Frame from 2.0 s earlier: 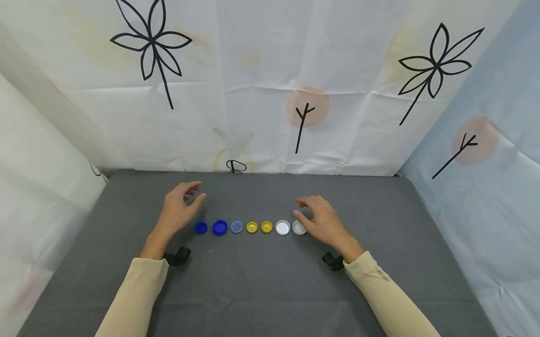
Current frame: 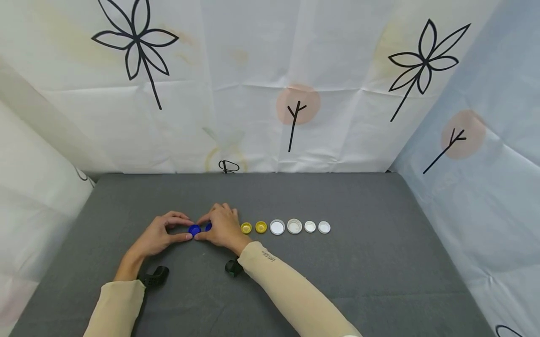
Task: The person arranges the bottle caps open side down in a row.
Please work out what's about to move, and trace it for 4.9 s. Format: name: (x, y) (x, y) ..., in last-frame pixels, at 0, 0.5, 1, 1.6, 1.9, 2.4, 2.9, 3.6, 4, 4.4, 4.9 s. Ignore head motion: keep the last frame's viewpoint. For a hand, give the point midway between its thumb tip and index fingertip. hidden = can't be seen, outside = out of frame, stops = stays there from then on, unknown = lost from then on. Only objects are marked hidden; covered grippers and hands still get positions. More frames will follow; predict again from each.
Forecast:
small dark blue bottle cap: (195, 230) (195, 223) (226, 220) (267, 222) (271, 222) (273, 220) (272, 221) (274, 218) (273, 218) stops
left hand: (190, 231) (191, 225) (222, 222) (265, 225) (268, 226) (269, 223) (266, 221) (268, 219) (269, 220) (269, 222) (270, 225)
right hand: (192, 231) (193, 224) (224, 222) (266, 225) (270, 225) (272, 224) (272, 223) (275, 220) (276, 221) (274, 222) (272, 225)

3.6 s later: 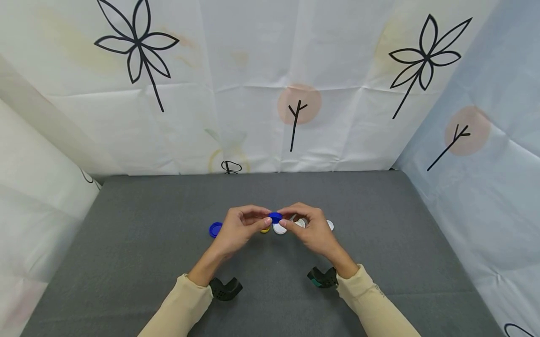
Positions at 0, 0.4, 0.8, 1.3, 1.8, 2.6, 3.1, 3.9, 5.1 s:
small dark blue bottle cap: (276, 217) (275, 217) (274, 218) (272, 220) (250, 215) (201, 213) stops
large dark blue bottle cap: (215, 229) (215, 229) (215, 229) (215, 229) (215, 229) (215, 229) (215, 229) (218, 229) (255, 211)
left hand: (270, 219) (271, 219) (271, 221) (272, 224) (249, 217) (198, 215) (200, 218) (211, 231) (250, 215)
right hand: (277, 220) (278, 220) (276, 221) (274, 224) (273, 227) (266, 231) (239, 226) (219, 231) (255, 216)

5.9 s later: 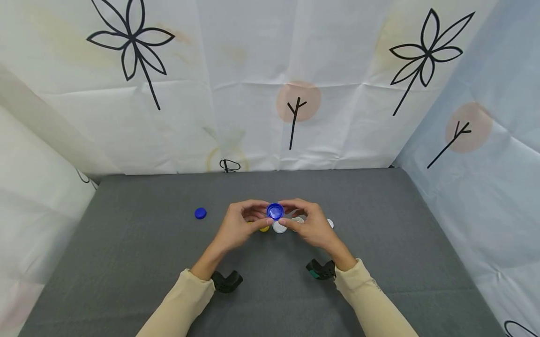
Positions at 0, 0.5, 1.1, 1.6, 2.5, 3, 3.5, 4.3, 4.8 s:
large dark blue bottle cap: (275, 212) (274, 214) (274, 213) (272, 213) (267, 217) (236, 206) (222, 209) stops
left hand: (270, 214) (269, 214) (269, 215) (268, 215) (266, 221) (236, 208) (220, 209) (217, 211) (224, 227)
right hand: (276, 214) (277, 214) (277, 214) (276, 215) (270, 219) (268, 223) (257, 227) (236, 226) (232, 228)

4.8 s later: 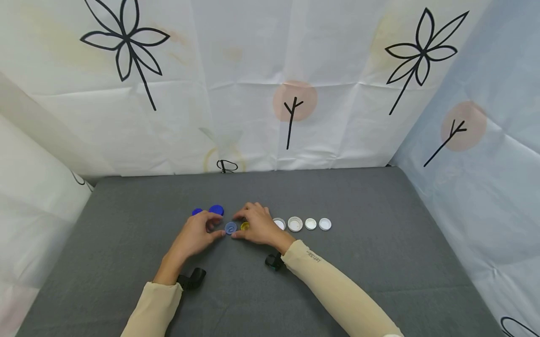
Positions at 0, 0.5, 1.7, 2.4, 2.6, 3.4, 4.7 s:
translucent light blue bottle cap: (230, 228) (230, 228) (244, 219) (246, 217) (246, 218) (244, 221) (232, 211)
left hand: (221, 227) (225, 231) (239, 221) (240, 218) (241, 218) (244, 223) (230, 212)
right hand: (229, 228) (228, 229) (243, 221) (247, 219) (246, 219) (246, 220) (246, 226)

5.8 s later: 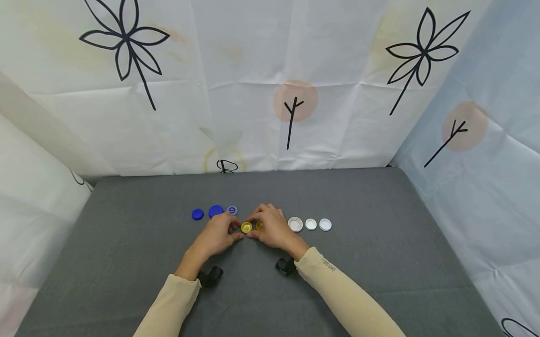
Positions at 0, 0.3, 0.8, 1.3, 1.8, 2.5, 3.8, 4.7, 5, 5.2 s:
yellow bottle cap: (246, 227) (246, 224) (246, 218) (245, 216) (248, 215) (245, 216) (245, 211) stops
left hand: (241, 232) (242, 227) (241, 220) (241, 216) (244, 216) (244, 219) (245, 212) (248, 221) (250, 230) (253, 231)
right hand: (244, 230) (244, 226) (244, 221) (246, 216) (246, 217) (245, 218) (255, 228) stops

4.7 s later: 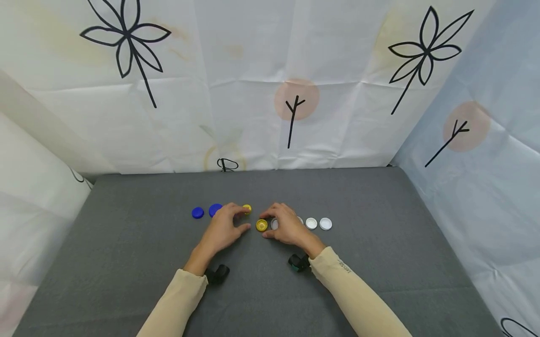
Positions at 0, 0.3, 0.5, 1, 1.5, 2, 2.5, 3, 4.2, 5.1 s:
yellow bottle cap: (262, 225) (262, 225) (261, 225) (260, 219) (259, 216) (260, 216) (262, 215) (260, 215) (259, 208) (260, 208)
left hand: (249, 220) (251, 229) (253, 230) (255, 223) (255, 220) (256, 217) (257, 216) (257, 218) (253, 227) (257, 227)
right hand: (259, 228) (260, 228) (260, 228) (258, 223) (257, 221) (261, 217) (260, 216) (259, 218) (256, 209) (264, 210)

